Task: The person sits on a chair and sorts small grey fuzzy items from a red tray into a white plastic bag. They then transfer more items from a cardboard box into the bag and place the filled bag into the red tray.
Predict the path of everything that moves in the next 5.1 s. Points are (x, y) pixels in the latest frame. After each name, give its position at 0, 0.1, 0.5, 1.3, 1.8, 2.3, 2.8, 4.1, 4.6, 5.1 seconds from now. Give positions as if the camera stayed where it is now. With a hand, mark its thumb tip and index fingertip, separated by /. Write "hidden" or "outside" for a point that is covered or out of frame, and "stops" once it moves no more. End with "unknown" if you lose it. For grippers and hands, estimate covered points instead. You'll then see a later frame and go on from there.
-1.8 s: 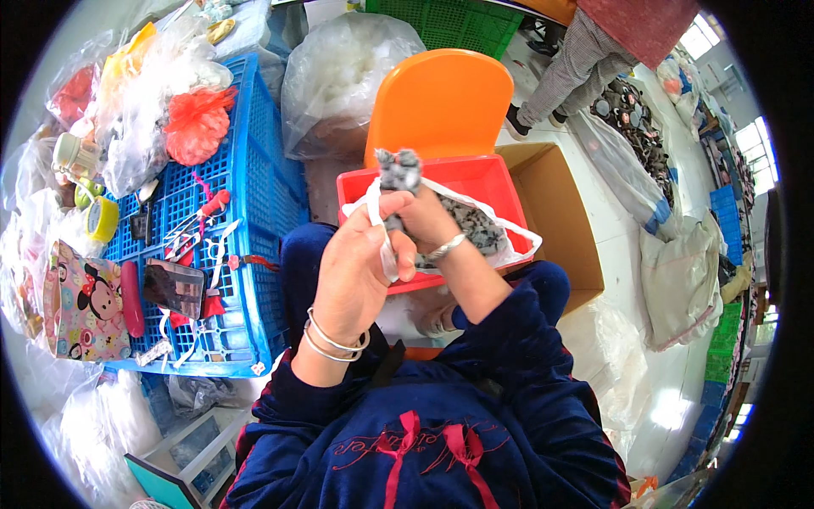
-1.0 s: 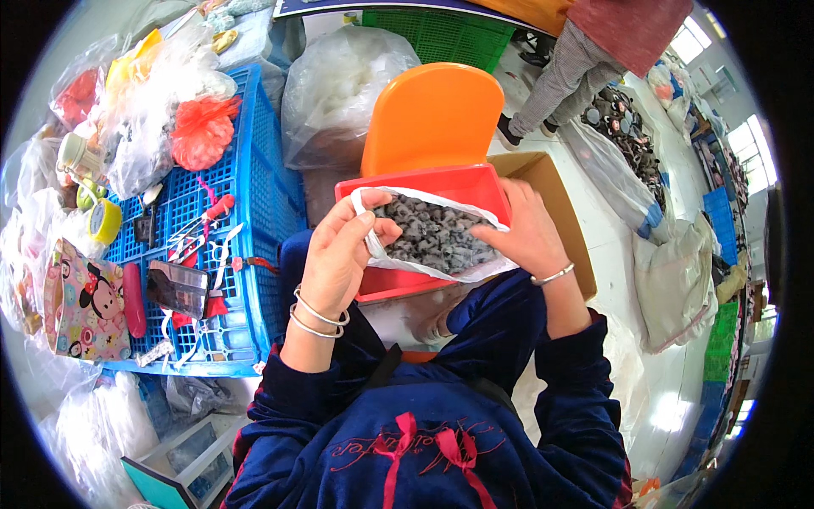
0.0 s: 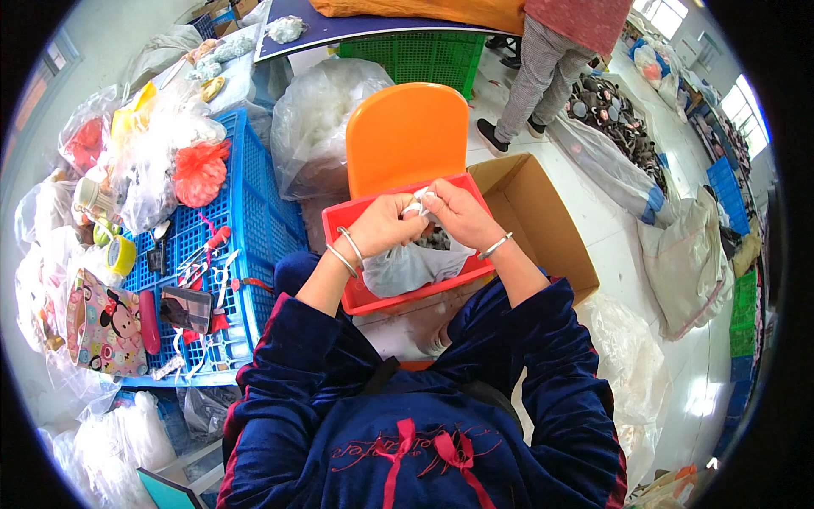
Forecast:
white plastic bag: (413, 260) (415, 259) (415, 252) (400, 248) (408, 248) (410, 247) (407, 243) (401, 249) (412, 252) (417, 246)
left hand: (424, 222)/(415, 227) (421, 221)/(411, 221) (407, 220)/(399, 220) (398, 198)/(396, 207) (432, 210)/(434, 220) (422, 215)/(411, 214) (409, 222)/(415, 220) (399, 253)/(404, 242) (403, 240)/(392, 237) (409, 247)/(402, 249)
right hand: (426, 201)/(427, 206) (422, 199)/(423, 211) (414, 209)/(420, 220) (457, 227)/(462, 232) (441, 213)/(434, 204) (445, 208)/(447, 206) (433, 242)/(426, 240) (413, 234)/(411, 232) (414, 241)/(407, 236) (428, 242)/(434, 236)

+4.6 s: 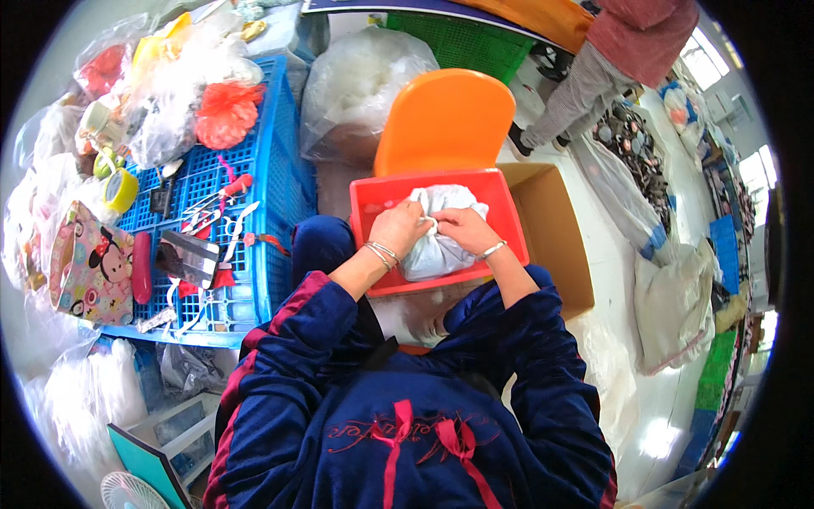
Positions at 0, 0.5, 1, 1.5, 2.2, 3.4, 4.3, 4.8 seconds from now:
white plastic bag: (440, 237) (445, 232) (402, 250) stops
clear bag of grey fuzzy pieces: (161, 130) (161, 130) (161, 130) (146, 89) (154, 92) (456, 255) (446, 235) (452, 233)
left hand: (429, 223)/(418, 218) (434, 231)/(425, 231) (212, 79)/(171, 42) (114, 33)/(115, 32) unknown
right hand: (439, 226)/(431, 220) (452, 230)/(458, 226) (514, 230)/(512, 228) (528, 210)/(526, 211) (314, 75)/(340, 57) (663, 94)/(638, 56) (469, 113)/(465, 83) (510, 81)/(496, 66)

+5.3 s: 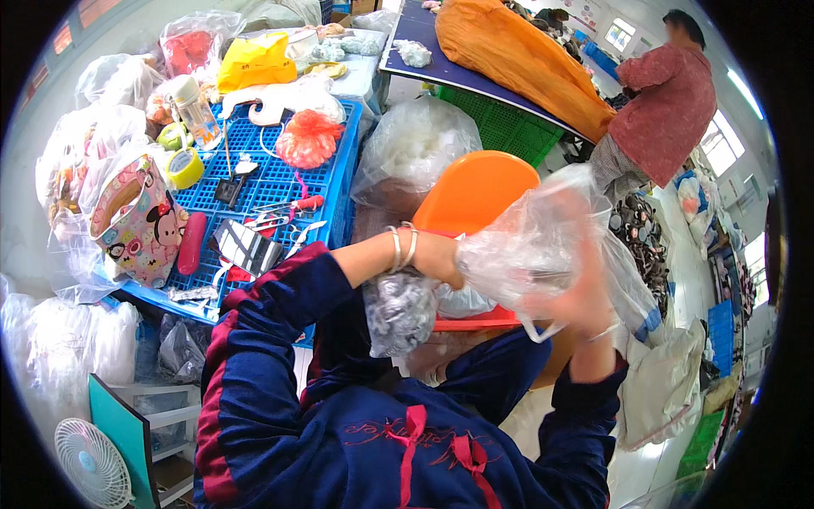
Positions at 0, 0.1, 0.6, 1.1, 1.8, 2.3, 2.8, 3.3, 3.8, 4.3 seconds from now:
white plastic bag: (463, 302) (463, 302) (463, 302) (463, 302) (463, 302) (463, 302) (463, 302) (463, 302) (463, 302) (504, 269)
clear bag of grey fuzzy pieces: (402, 305) (417, 315) (414, 306) (568, 270) (477, 282) (485, 281) (487, 282) (482, 305) (440, 266) (448, 245)
left hand: (458, 292)/(478, 284) (479, 294)/(495, 286) (465, 287)/(458, 277) (548, 228)/(545, 237) (493, 237)/(495, 229) (483, 259)/(489, 242) (489, 258)/(494, 241) (493, 294)/(507, 288) (435, 262)/(438, 256) (429, 220)/(428, 214)
right hand: (523, 291)/(559, 200) (471, 303)/(474, 229) (533, 295)/(532, 294) (461, 304)/(459, 286) (510, 252)/(520, 232) (491, 269)/(499, 261) (506, 267)/(514, 262) (497, 282)/(505, 271) (522, 285)/(529, 280) (489, 304)/(504, 274)

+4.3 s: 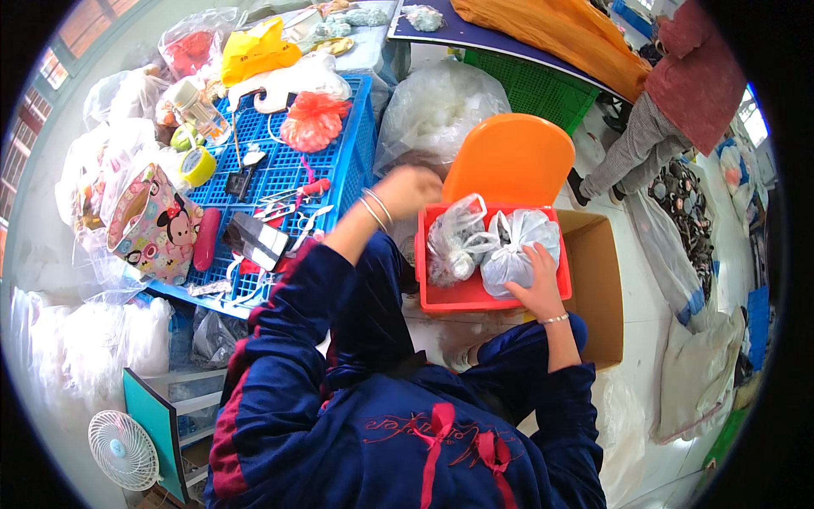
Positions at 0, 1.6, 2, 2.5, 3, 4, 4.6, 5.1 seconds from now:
white plastic bag: (519, 251) (529, 250) (529, 250) (529, 250) (529, 250) (531, 240) (569, 245) (524, 251)
clear bag of grey fuzzy pieces: (455, 244) (455, 244) (455, 244) (455, 244) (455, 244) (455, 244) (450, 217) (455, 227)
clear bag of white pieces: (319, 80) (473, 247) (454, 265) (466, 276) stops
small red plastic bag: (314, 122) (314, 122) (314, 122) (320, 126) (434, 112) (501, 166) (518, 261) hidden
left hand: (439, 196)/(439, 189) (436, 248)/(448, 219) (453, 298)/(451, 291) (341, 102)/(329, 82) (418, 108)/(423, 81) (487, 162)/(489, 146) (497, 239)/(502, 221) (431, 239)/(427, 228)
right hand: (511, 284)/(527, 250) (571, 295)/(571, 296) (568, 292)/(569, 294) (571, 292)/(575, 291) (555, 286)/(558, 292) (509, 261)/(513, 248) (600, 248)/(600, 239) (578, 247)/(587, 238)

